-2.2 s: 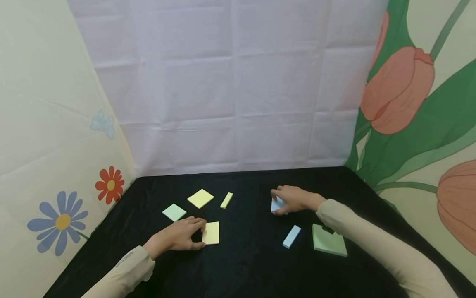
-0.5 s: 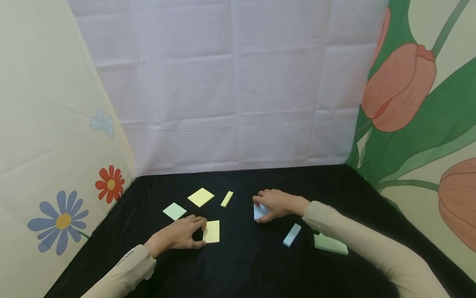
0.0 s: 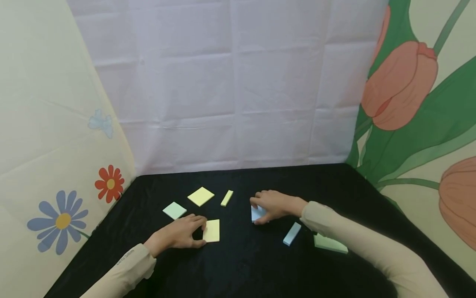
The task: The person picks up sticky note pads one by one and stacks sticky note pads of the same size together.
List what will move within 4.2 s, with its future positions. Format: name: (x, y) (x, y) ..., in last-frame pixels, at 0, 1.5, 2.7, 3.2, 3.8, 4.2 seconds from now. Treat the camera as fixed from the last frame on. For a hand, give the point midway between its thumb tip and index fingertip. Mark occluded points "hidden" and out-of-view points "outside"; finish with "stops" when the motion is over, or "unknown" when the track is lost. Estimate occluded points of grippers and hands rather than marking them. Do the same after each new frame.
wide blue sticky note pad: (258, 214) (245, 221) (229, 226) (224, 227) (215, 229) (211, 231)
right hand: (265, 217) (251, 225) (235, 230) (230, 231) (222, 233) (218, 234)

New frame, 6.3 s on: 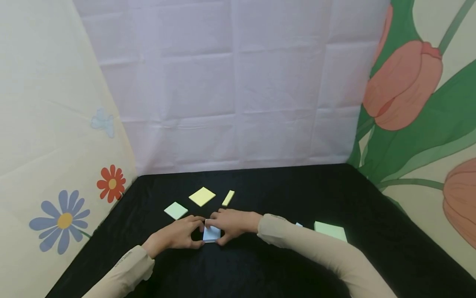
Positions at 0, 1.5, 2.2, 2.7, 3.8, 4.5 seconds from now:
left hand: (214, 239) (213, 240) (211, 237) (209, 234) (201, 221) (192, 214)
right hand: (221, 237) (232, 238) stops

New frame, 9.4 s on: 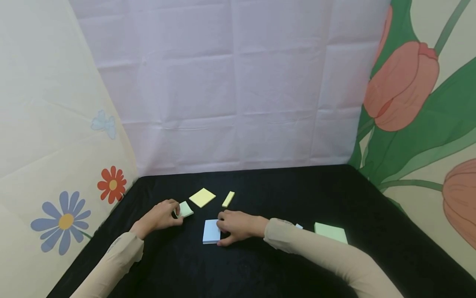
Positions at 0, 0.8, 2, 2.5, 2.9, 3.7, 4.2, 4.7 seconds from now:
small green sticky note pad: (184, 209) (190, 209) (198, 213) (202, 214) (204, 215) (207, 219) (208, 222) (209, 224)
left hand: (190, 218) (196, 217) (205, 222) (207, 223) (209, 224) (211, 228) (213, 230) (214, 232)

